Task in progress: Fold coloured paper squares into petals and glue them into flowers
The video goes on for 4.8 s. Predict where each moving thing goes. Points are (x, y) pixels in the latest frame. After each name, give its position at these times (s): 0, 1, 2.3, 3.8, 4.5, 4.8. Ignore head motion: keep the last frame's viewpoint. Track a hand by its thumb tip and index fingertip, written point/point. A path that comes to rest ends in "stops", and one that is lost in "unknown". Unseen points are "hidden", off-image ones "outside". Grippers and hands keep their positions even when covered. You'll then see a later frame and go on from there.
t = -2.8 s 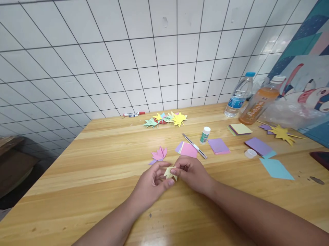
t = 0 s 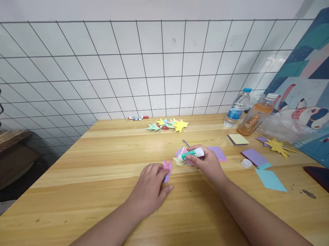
pink and purple folded paper flower: (168, 171) (173, 175) stops
green and white glue stick: (192, 154) (183, 166) (184, 175) (186, 167) (184, 175) (194, 151)
left hand: (170, 186)/(171, 173) (175, 205)/(181, 182) (177, 201)/(179, 184) (174, 200)/(179, 183) (176, 201)/(178, 184) (174, 192)/(178, 186)
right hand: (187, 155)/(188, 153) (176, 168)/(180, 169) (179, 177)/(182, 178) (182, 166)/(184, 167) (178, 177)/(181, 178) (197, 148)/(195, 151)

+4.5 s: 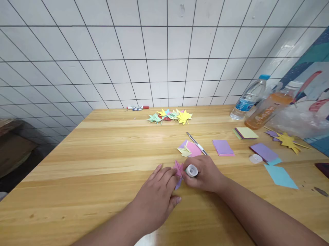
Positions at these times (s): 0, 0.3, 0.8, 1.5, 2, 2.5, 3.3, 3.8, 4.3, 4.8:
pale yellow folded paper petal: (185, 151) (185, 151) (185, 151) (185, 151) (184, 156) (186, 163) (182, 169) (181, 169) (183, 166) (182, 171)
green and white glue stick: (191, 171) (202, 146) (216, 131) (212, 134) stops
left hand: (180, 197)/(182, 179) (178, 188)/(182, 181) (175, 185)/(183, 180) (175, 186)/(181, 180) (177, 185)/(182, 184) (175, 184)/(183, 183) (178, 188)/(184, 180) (177, 189)/(185, 178) (178, 185)/(184, 179) (179, 184)/(185, 181)
right hand: (183, 173)/(186, 174) (205, 142)/(202, 145) (212, 133)/(216, 129) (211, 140)/(206, 135) (188, 152)/(184, 149) (189, 162)/(191, 158) (187, 167)/(186, 168) (188, 168)/(187, 169) (182, 168)/(184, 162) (178, 164)/(185, 160)

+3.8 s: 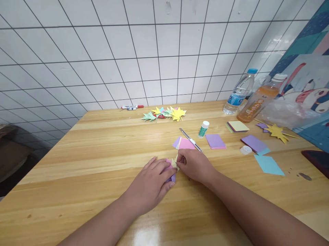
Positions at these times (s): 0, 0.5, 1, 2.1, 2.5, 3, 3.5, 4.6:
pale yellow folded paper petal: (174, 163) (176, 161) (175, 165) (172, 159) (170, 161) (167, 156) (158, 144) (157, 143)
pink and purple folded paper flower: (172, 174) (170, 171) (172, 174) (168, 174) (164, 174) (160, 158) (155, 151) (154, 152)
pink paper square: (186, 144) (186, 144) (186, 144) (186, 144) (186, 144) (186, 147) (186, 144) (164, 165)
left hand: (171, 183)/(178, 172) (171, 179)/(178, 173) (172, 178)/(178, 175) (165, 170)/(172, 166) (165, 173)/(170, 165) (166, 177)/(172, 176) (164, 177)/(165, 156) (163, 162)/(166, 159)
right hand: (182, 163)/(180, 164) (176, 163)/(178, 157) (172, 159)/(180, 156) (190, 138)/(193, 145) (186, 142)/(187, 147) (187, 150)/(187, 151) (188, 148)/(189, 151) (172, 165)/(164, 165)

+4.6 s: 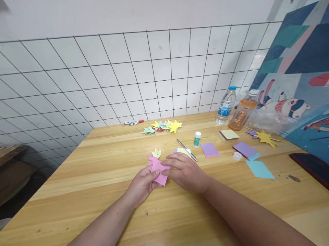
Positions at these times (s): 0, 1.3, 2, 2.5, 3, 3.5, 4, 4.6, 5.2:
pink paper square: (160, 172) (164, 169) (166, 170) (166, 171) (165, 174) (167, 170) (166, 170) (165, 168) (167, 173)
left hand: (161, 171)/(164, 168) (166, 171)/(169, 173) (166, 172)/(168, 176) (169, 176)/(166, 182) (164, 177)/(163, 185) (164, 175)/(162, 183) (159, 168)/(165, 172) (160, 169)/(163, 169) (159, 172)/(160, 174)
right hand: (169, 174)/(162, 174) (171, 168)/(170, 170) (168, 171)/(170, 171) (167, 175)/(168, 173) (170, 176)/(173, 176) (176, 170)/(179, 172) (175, 172)/(178, 172) (175, 170)/(176, 171) (175, 169)/(174, 171)

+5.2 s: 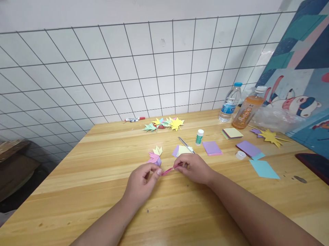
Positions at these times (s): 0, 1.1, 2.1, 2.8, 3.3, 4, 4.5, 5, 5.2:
pink paper square: (169, 171) (171, 164) (167, 169) (167, 170) (165, 165) (169, 162) (167, 163) (164, 166) (162, 165)
left hand: (160, 170)/(161, 171) (143, 165)/(149, 153) (163, 169)/(168, 168) (165, 169)/(164, 176) (165, 169)/(164, 168) (167, 170)/(168, 175) (168, 172)/(167, 177) (169, 171)/(168, 176) (167, 170)/(165, 177)
right hand: (177, 167)/(175, 169) (179, 162)/(177, 164) (175, 169)/(169, 168) (177, 167)/(167, 173) (168, 170)/(169, 170) (170, 164)/(172, 165) (170, 164)/(172, 166) (169, 168)/(171, 171) (168, 168)/(169, 153)

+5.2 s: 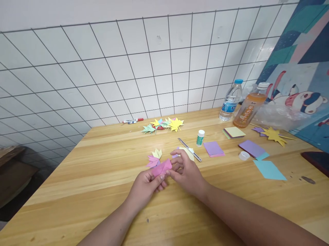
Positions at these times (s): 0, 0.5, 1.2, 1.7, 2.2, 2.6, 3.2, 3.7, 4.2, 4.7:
pink paper square: (162, 169) (163, 169) (170, 171) (174, 161) (173, 173) (173, 177) (173, 175) (171, 175) (171, 177) (168, 167)
left hand: (167, 174)/(165, 181) (168, 177)/(165, 184) (170, 178)/(167, 185) (165, 173)/(165, 174) (167, 177)/(165, 183) (168, 178)/(168, 186) (166, 176)/(168, 184) (164, 174)/(165, 185) (165, 177)/(165, 184) (162, 171)/(163, 177)
right hand: (168, 173)/(169, 156) (167, 173)/(173, 176) (171, 174)/(169, 158) (174, 163)/(174, 153) (174, 175)/(169, 172) (171, 177)/(166, 176) (175, 176)/(169, 176) (169, 169)/(171, 173) (171, 170)/(172, 174) (167, 170)/(170, 169)

